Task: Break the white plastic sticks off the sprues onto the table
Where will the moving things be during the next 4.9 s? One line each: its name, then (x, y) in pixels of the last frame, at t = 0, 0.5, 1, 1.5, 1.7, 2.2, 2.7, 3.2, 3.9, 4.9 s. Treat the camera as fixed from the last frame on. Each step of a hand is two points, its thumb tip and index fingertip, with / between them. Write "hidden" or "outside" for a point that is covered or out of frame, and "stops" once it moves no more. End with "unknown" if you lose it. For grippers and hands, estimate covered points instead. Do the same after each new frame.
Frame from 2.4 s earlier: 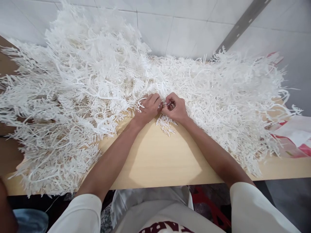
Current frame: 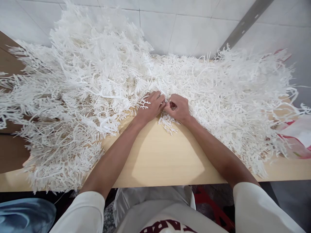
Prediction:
white plastic sprue with sticks: (164, 102) (162, 102) (164, 102) (144, 92) (162, 100) (161, 100) (161, 100) (163, 100) (162, 102) (161, 104)
left hand: (165, 101)/(163, 103) (161, 99)/(160, 101) (164, 100)/(163, 100) (150, 87)/(150, 94) (162, 97)/(160, 99) (163, 103)/(164, 99) (162, 99)/(159, 103) (159, 98)/(162, 98) (162, 101)/(160, 102) (159, 104)/(161, 103)
right hand: (167, 103)/(173, 107) (168, 105)/(166, 104) (166, 101)/(168, 105) (168, 110)/(171, 114) (168, 103)/(166, 104) (164, 100)/(165, 101) (163, 101)/(168, 105) (167, 99)/(165, 97) (165, 104)/(165, 104) (159, 106)/(162, 103)

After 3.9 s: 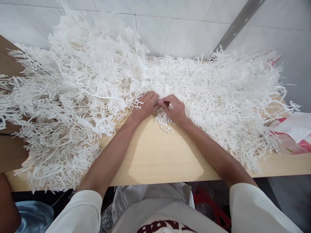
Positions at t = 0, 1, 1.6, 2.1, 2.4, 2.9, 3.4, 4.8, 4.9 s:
white plastic sprue with sticks: (158, 102) (158, 103) (157, 100) (158, 101) (151, 96) (158, 101) (154, 97) (160, 96) (159, 96)
left hand: (159, 101)/(157, 101) (156, 103)/(157, 102) (155, 100)/(156, 99) (156, 100)/(158, 102) (151, 94)/(151, 98) (154, 100)/(155, 101) (156, 94)/(153, 99) (157, 95)/(157, 99) (156, 96)/(158, 97)
right hand: (161, 103)/(161, 103) (155, 105)/(159, 102) (158, 102)/(161, 105) (159, 103)/(163, 108) (157, 113)/(162, 119) (157, 102)/(159, 103) (156, 113)/(157, 115) (161, 98)/(161, 95) (162, 97)/(161, 95)

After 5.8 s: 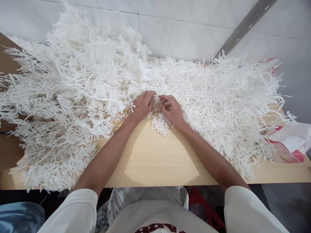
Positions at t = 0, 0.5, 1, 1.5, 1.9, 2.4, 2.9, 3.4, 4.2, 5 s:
left hand: (154, 98)/(156, 94) (158, 101)/(158, 99) (157, 101)/(158, 100) (157, 102)/(159, 100) (155, 101)/(159, 100) (159, 104)/(157, 104) (155, 99)/(154, 99) (158, 101)/(158, 101) (157, 99)/(155, 103) (153, 93)/(150, 101)
right hand: (160, 104)/(158, 98) (161, 103)/(159, 97) (160, 102)/(161, 100) (161, 102)/(161, 101) (160, 102)/(161, 102) (160, 105)/(165, 112) (161, 105)/(164, 112) (161, 101)/(159, 102) (158, 104)/(158, 105) (152, 120)/(151, 120)

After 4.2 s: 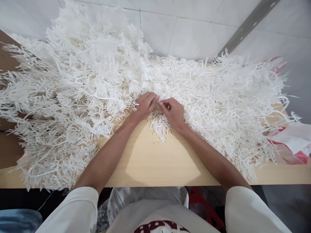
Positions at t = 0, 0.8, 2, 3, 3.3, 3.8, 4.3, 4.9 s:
white plastic sprue with sticks: (158, 101) (154, 96) (158, 98) (161, 101) (159, 99) (161, 101) (158, 99) (159, 103)
left hand: (158, 98)/(156, 103) (154, 92)/(151, 100) (155, 93)/(155, 100) (165, 103)/(160, 97) (162, 101)/(160, 101) (160, 102)/(159, 104) (158, 97)/(159, 98) (161, 104)/(160, 105)
right hand: (160, 104)/(159, 104) (153, 120)/(151, 120) (161, 102)/(159, 97) (169, 98)/(167, 96) (165, 99)/(164, 99) (165, 102)/(166, 109) (160, 103)/(161, 97) (163, 107)/(162, 106)

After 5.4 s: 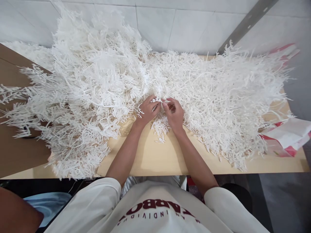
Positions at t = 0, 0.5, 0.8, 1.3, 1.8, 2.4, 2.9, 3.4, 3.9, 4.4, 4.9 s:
left hand: (159, 103)/(160, 103) (162, 105)/(161, 103) (164, 107)/(161, 106) (162, 107)/(162, 105) (156, 101)/(156, 102) (159, 103)/(158, 105) (161, 106)/(161, 108) (159, 103)/(161, 103) (158, 102)/(157, 89) (162, 103)/(160, 99) (162, 104)/(163, 97)
right hand: (165, 104)/(166, 99) (165, 105)/(164, 101) (166, 105)/(165, 101) (163, 106)/(164, 103) (168, 107)/(166, 111) (166, 109)/(167, 116) (165, 105)/(162, 107) (169, 103)/(167, 99) (165, 105)/(165, 105) (167, 104)/(167, 99) (165, 107)/(165, 99)

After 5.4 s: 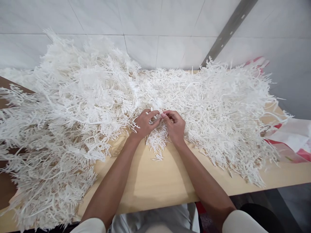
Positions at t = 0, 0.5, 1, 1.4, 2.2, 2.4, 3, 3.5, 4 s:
white plastic sprue with sticks: (157, 116) (154, 116) (154, 115) (154, 117) (158, 115) (156, 116) (149, 114) stops
left hand: (159, 118)/(158, 113) (155, 116)/(154, 115) (157, 115)/(156, 117) (156, 111)/(150, 120) (162, 115)/(160, 114) (161, 115)/(160, 116) (154, 112)/(152, 117) (155, 110)/(154, 113) (156, 112)/(152, 117)
right hand: (163, 114)/(163, 113) (159, 118)/(158, 120) (165, 115)/(166, 116) (166, 119)/(166, 120) (165, 113)/(164, 114) (164, 113)/(166, 105) (157, 117)/(161, 124) (162, 115)/(162, 111) (158, 119)/(159, 122)

